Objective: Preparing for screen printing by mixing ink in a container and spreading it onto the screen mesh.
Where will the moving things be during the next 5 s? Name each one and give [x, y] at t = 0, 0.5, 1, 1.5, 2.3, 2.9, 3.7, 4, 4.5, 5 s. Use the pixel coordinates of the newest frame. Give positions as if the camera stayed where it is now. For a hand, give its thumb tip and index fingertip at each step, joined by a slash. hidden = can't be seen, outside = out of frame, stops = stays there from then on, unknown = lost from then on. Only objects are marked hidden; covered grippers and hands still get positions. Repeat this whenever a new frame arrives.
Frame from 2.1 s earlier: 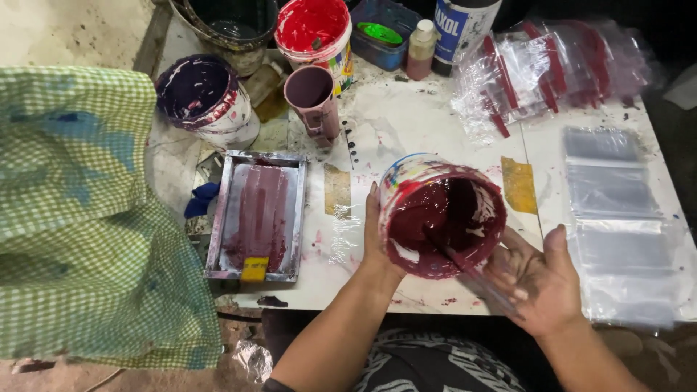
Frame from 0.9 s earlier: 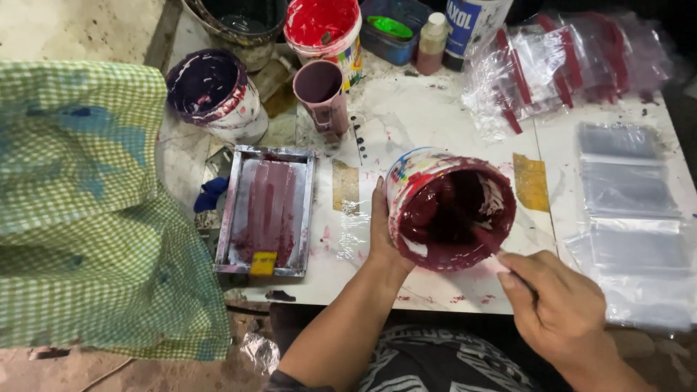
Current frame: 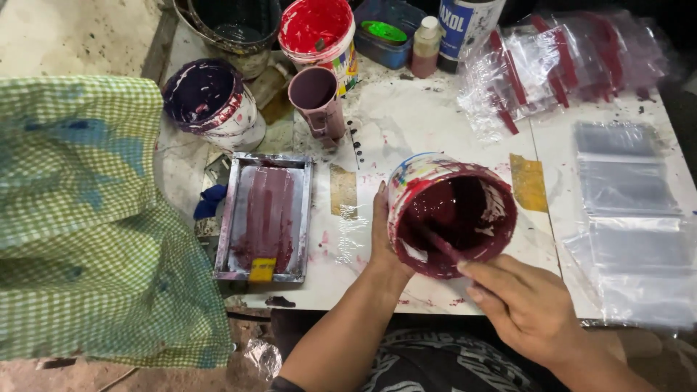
tub of maroon ink: [451, 215] [449, 210] [449, 194] [451, 182] [448, 190] [452, 191] stops
ink-coated stirring stick: [449, 253] [478, 257] [478, 242] [483, 222] [502, 212] [496, 225] [479, 229] [477, 235] [483, 232] [497, 226]
left hand: [386, 183]/[426, 183] [383, 179]/[417, 176] [391, 163]/[423, 161] [397, 151]/[424, 152] [388, 156]/[419, 159] [393, 156]/[429, 159] [395, 155]/[423, 154] [396, 157]/[421, 161] [396, 155]/[425, 158] [397, 157]/[427, 157]
right hand: [475, 288]/[465, 268] [500, 276]/[492, 255] [494, 263]/[487, 251] [496, 244]/[491, 232] [513, 242]/[512, 226] [506, 243]/[502, 232] [488, 248]/[484, 238] [493, 256]/[484, 241] [494, 251]/[488, 243] [507, 245]/[503, 233]

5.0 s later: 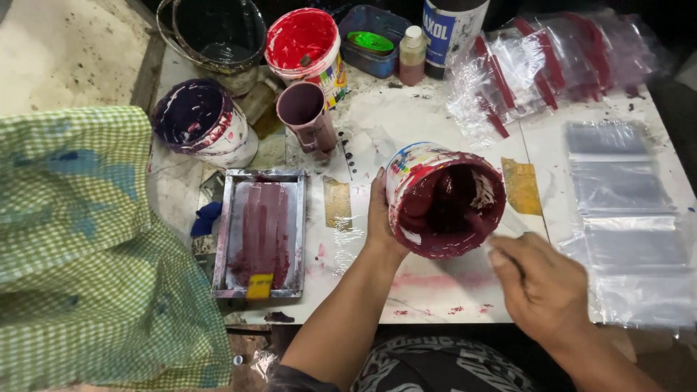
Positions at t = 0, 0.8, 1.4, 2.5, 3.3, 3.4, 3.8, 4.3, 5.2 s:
ink-coated stirring stick: [485, 236] [478, 244] [467, 248] [489, 237] [486, 237] [466, 255] [476, 230] [455, 257] [480, 234]
right hand: [496, 255]/[491, 243] [490, 261]/[480, 248] [479, 269]/[474, 257] [501, 259]/[496, 247] [494, 262]/[491, 250] [483, 278]/[474, 266] [499, 262]/[493, 243] [488, 295]/[479, 278] [509, 254]/[500, 242]

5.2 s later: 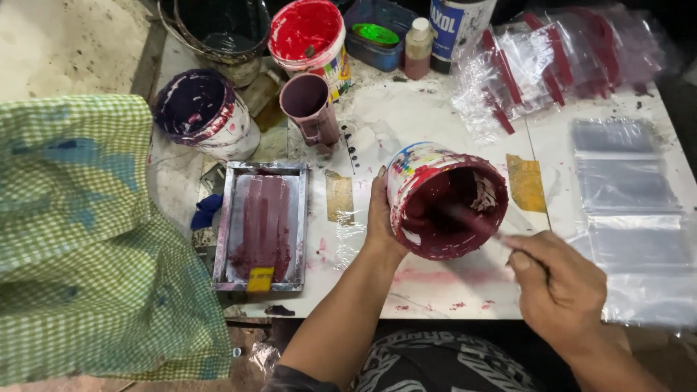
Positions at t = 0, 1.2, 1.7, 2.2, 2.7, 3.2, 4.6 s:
ink-coated stirring stick: [488, 231] [473, 225] [466, 244] [487, 237] [490, 245] [510, 235] [494, 233]
right hand: [517, 251]/[508, 239] [493, 258]/[486, 239] [487, 270]/[476, 251] [516, 267]/[504, 250] [537, 284]/[523, 272] [531, 272]/[528, 254] [527, 258]/[518, 243]

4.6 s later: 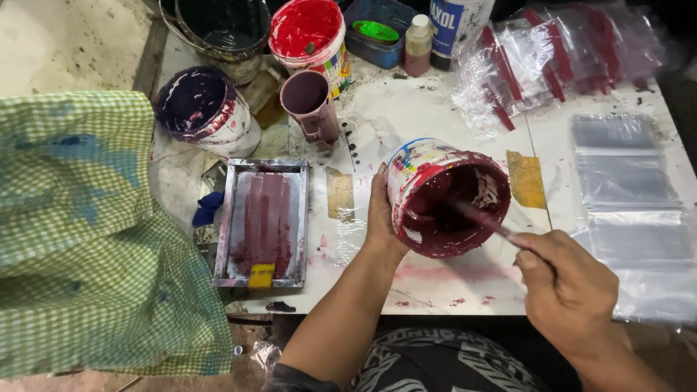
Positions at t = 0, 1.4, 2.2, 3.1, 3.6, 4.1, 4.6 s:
ink-coated stirring stick: [494, 226] [489, 236] [481, 243] [480, 245] [486, 237] [483, 243] [463, 253]
right hand: [526, 251]/[518, 237] [501, 256]/[496, 249] [506, 263]/[491, 255] [502, 265]/[493, 257] [524, 257]/[515, 247] [512, 261]/[499, 251] [495, 225]/[494, 187]

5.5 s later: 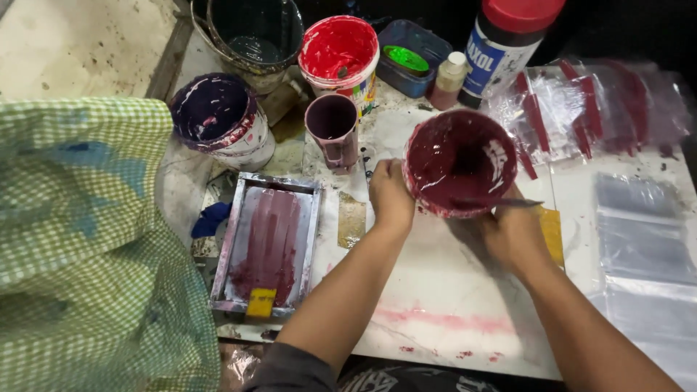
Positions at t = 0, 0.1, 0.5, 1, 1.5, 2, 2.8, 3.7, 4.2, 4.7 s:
tub of maroon ink: [460, 164] [458, 152] [452, 143] [446, 142] stops
ink-coated stirring stick: [501, 203] [498, 187] [493, 165] [489, 154] [488, 148] stops
metal printing screen with yellow squeegee: [267, 246] [267, 246] [267, 246] [267, 246] [267, 246] [276, 240] [277, 236] [368, 252] [456, 265] [495, 274]
left hand: [401, 164]/[409, 167] [400, 155]/[407, 160] [400, 151]/[404, 158] [396, 159]/[400, 162] [328, 245]/[321, 236] [225, 272]/[206, 268] [238, 268]/[221, 277] [323, 289]/[309, 290] [415, 298]/[399, 304] [457, 310]/[440, 316]
right hand: [477, 211]/[477, 188] [476, 200]/[477, 181] [475, 197]/[479, 186] [473, 185]/[476, 166] [482, 280]/[480, 258] [404, 329]/[396, 308] [397, 331]/[388, 312] [417, 325]/[414, 299] [507, 341]/[511, 320] [555, 347]/[561, 326]

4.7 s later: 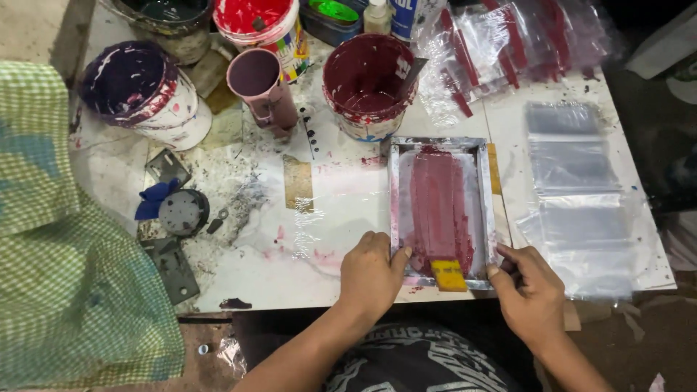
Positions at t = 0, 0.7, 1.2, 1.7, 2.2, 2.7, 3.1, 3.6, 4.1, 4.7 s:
metal printing screen with yellow squeegee: [442, 213] [434, 221] [428, 223] [441, 226] [451, 222] [423, 228] [416, 227] [417, 223] [399, 227] [414, 231]
left hand: [404, 249]/[389, 258] [395, 265]/[387, 266] [392, 269]/[384, 260] [394, 268]/[391, 266] [363, 246]/[326, 211] [341, 254]/[308, 213] [380, 258]/[369, 255] [377, 255]/[368, 265] [359, 255]/[351, 252] [372, 256]/[365, 263]
right hand: [494, 268]/[498, 248] [486, 281]/[495, 254] [481, 299]/[490, 256] [481, 270]/[497, 268] [496, 260]/[509, 258] [474, 263]/[484, 265] [465, 261]/[476, 264] [477, 267]/[479, 258] [470, 241]/[493, 280] [479, 258]/[468, 248]

